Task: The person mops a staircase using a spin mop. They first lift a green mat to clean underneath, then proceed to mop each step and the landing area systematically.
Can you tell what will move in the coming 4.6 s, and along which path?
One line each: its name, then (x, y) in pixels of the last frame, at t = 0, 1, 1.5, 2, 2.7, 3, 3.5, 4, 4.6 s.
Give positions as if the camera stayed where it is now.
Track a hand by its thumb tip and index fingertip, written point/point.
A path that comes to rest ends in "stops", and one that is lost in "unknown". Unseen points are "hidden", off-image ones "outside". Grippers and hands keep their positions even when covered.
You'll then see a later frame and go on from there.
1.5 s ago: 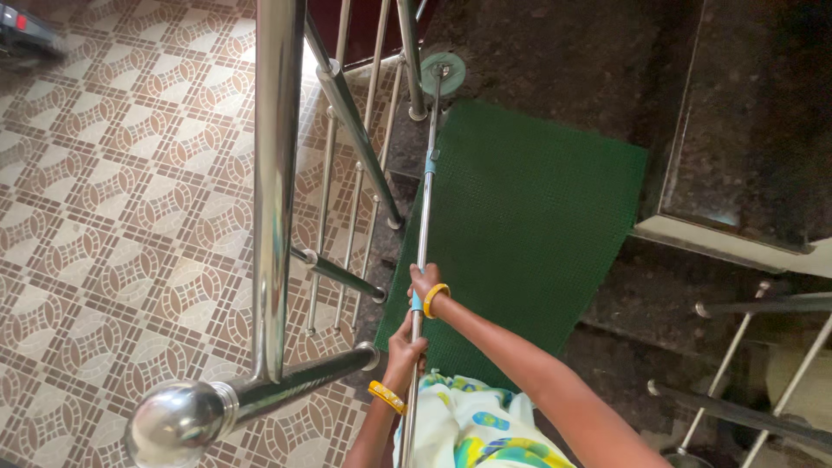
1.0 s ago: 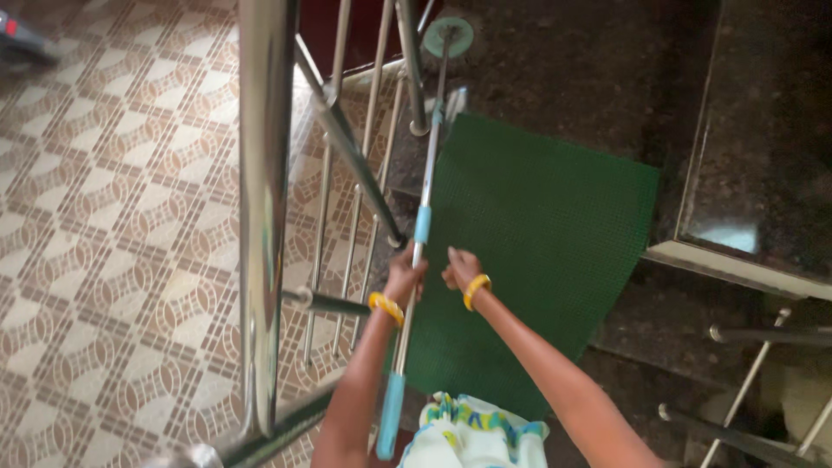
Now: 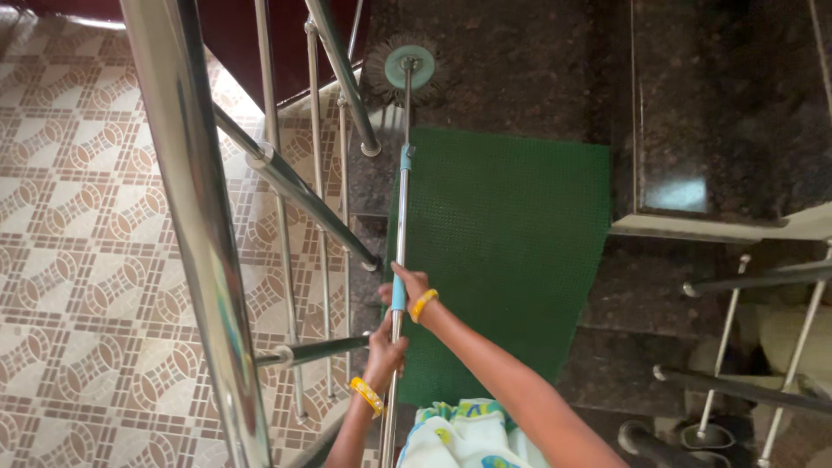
spin mop with steel and light blue handle: (402, 234) (545, 263) (536, 253) (467, 278) (641, 221) (685, 236) (684, 267) stops
green textured mat: (494, 260) (494, 260) (494, 260) (494, 260) (494, 260) (494, 260) (494, 260) (500, 242) (494, 203)
left hand: (405, 340)/(396, 305) (538, 371)/(528, 331) (519, 367)/(513, 351) (464, 416)/(454, 390) (602, 351)/(599, 326) (684, 355)/(665, 327) (532, 305)/(511, 286) (496, 250)/(480, 222) (493, 187)/(484, 166)
right hand: (396, 265)/(394, 275) (522, 283)/(521, 291) (522, 262)/(518, 273) (451, 297)/(449, 310) (615, 240)/(607, 246) (656, 268)/(660, 270) (659, 295)/(675, 282) (584, 274)/(586, 290) (592, 231)/(608, 229)

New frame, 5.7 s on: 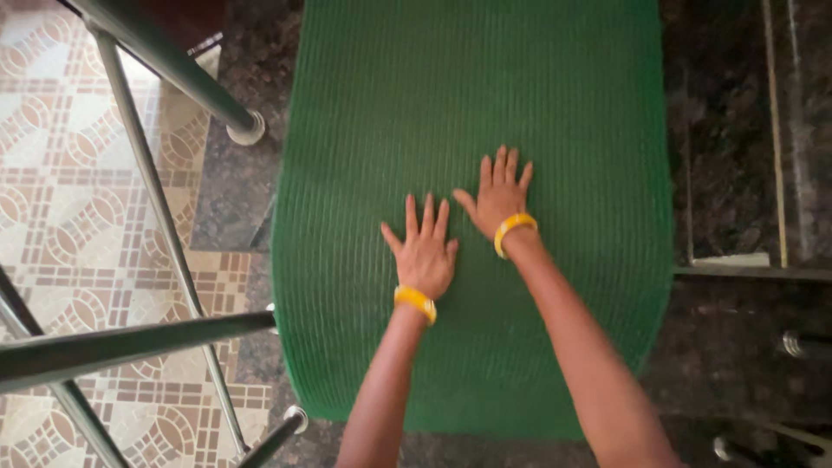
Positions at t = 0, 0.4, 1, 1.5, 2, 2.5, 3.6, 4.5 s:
green textured mat: (474, 169) (480, 164) (476, 136) (473, 127) (478, 96) (474, 76) outside outside
left hand: (454, 243)/(442, 203) (454, 186)/(448, 146) (476, 232)/(472, 191) (495, 257)/(486, 206) (486, 194)/(487, 156) (442, 263)/(412, 216) (590, 358)/(559, 306) outside
right hand: (457, 192)/(490, 156) (466, 255)/(482, 212) (478, 169)/(499, 140) (486, 200)/(492, 163) (473, 292)/(479, 251) (502, 184)/(504, 159) outside (798, 318)/(796, 340)

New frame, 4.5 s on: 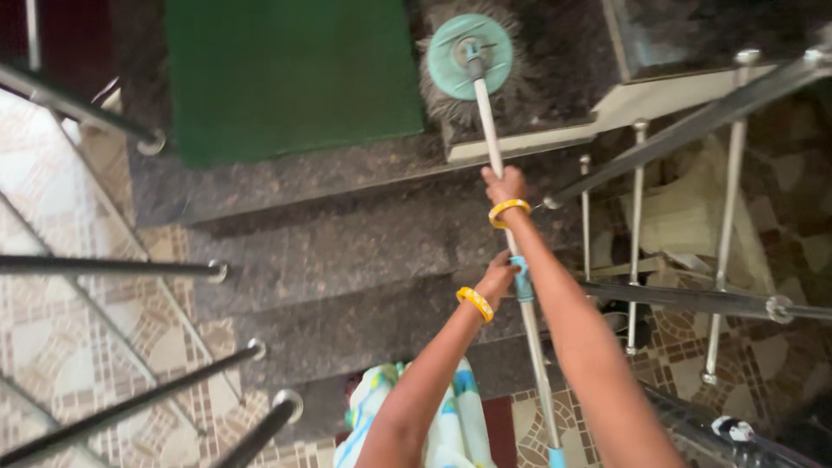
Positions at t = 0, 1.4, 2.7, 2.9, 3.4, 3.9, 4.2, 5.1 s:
spin mop with steel and light blue handle: (523, 281) (404, 227) (373, 241) (376, 244) (324, 229) (353, 237) (360, 225) outside
green textured mat: (293, 65) (251, 35) (265, 43) stops
left hand: (521, 267)/(522, 253) (276, 111)/(289, 108) (350, 191)/(362, 191) (360, 193)/(364, 193) (397, 263)/(378, 254) (431, 251)/(408, 243) (433, 245)/(412, 233) (229, 345)/(183, 323)
right hand: (482, 169)/(489, 182) (430, 251)/(440, 255) (436, 297)/(432, 294) (456, 302)/(458, 318) (364, 230)/(374, 248) (435, 322)/(432, 308) (522, 369)/(518, 344) outside

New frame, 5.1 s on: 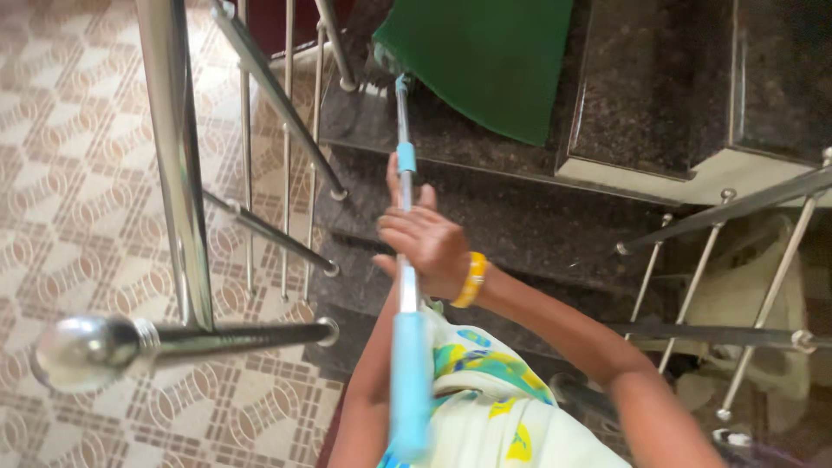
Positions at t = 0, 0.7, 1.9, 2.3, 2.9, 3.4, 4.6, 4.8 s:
spin mop with steel and light blue handle: (406, 153) (344, 161) (320, 173) (425, 153) (390, 147) (313, 179) (285, 211) (353, 212)
left hand: (421, 185)/(400, 163) (333, 194)/(330, 184) (244, 198)/(257, 198) (369, 176)/(377, 178) (288, 133)/(302, 144) (183, 198)/(207, 212) (77, 226)/(102, 238) (175, 197)/(211, 219)
right hand: (389, 263)/(391, 233) (394, 183)/(391, 152) (346, 174)/(350, 163) (455, 145)/(452, 138) (426, 151)/(432, 147) (344, 167)/(353, 168) (332, 206)/(338, 202) (386, 209)/(395, 211)

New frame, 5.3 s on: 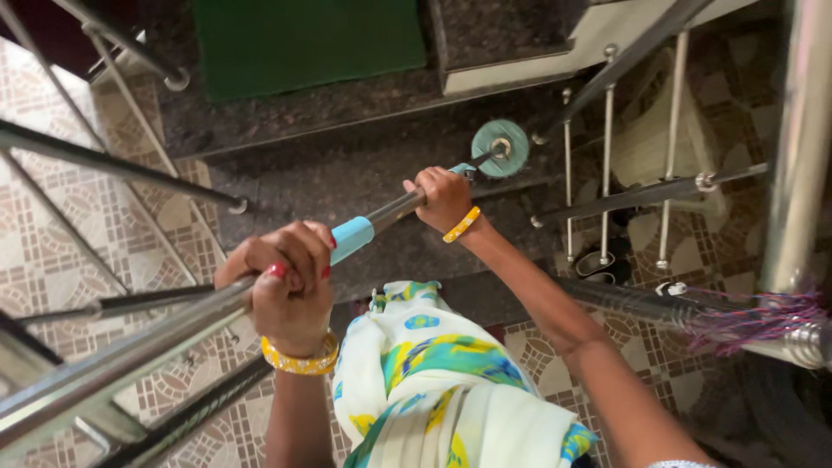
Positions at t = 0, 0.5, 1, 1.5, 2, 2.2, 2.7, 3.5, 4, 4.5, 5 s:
spin mop with steel and light blue handle: (390, 212) (413, 178) (362, 215) (197, 319) (149, 363) (184, 340) (329, 252) (442, 203) (353, 218) (399, 200) (273, 280)
left hand: (281, 267)/(285, 283) (351, 202)/(361, 208) (283, 254)/(291, 268) (61, 440)/(83, 442) outside outside (198, 292)/(210, 307) (374, 206)/(376, 224) (260, 262)/(268, 283) (327, 228)/(337, 239) (146, 369)/(163, 379)
right hand: (407, 186)/(422, 190) (434, 178)/(437, 166) (391, 197)/(399, 191) (248, 272)/(249, 265) (214, 308)/(213, 301) (243, 296)/(244, 289) (370, 236)/(374, 228) (464, 196)/(469, 193) (379, 198)/(380, 193) (429, 189)/(431, 182) (316, 245)/(318, 242)

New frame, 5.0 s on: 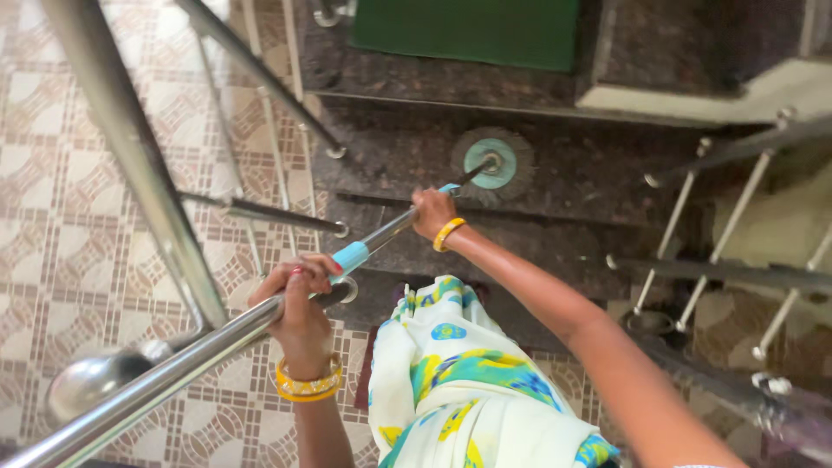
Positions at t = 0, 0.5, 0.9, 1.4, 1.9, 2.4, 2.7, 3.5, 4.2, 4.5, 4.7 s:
spin mop with steel and light blue handle: (390, 229) (268, 251) (313, 246) (446, 246) (411, 300) (275, 397) (257, 399) (447, 350) (471, 368) (508, 344) (481, 349)
left hand: (304, 271)/(314, 285) (142, 321)/(157, 340) (195, 301)/(203, 310) (368, 288)/(374, 304) (327, 375)/(334, 382) outside outside (382, 433)/(388, 443) (432, 430)/(435, 439) (471, 396)/(475, 399) (446, 395)/(449, 395)
right hand: (417, 209)/(420, 207) (309, 223)/(312, 216) (354, 219)/(360, 216) (475, 225)/(480, 219) (439, 256)/(443, 255) (299, 332)/(297, 324) (292, 336)/(288, 326) (478, 300)/(482, 296) (489, 327)/(491, 324) (522, 312)/(525, 306) (493, 319)/(499, 311)

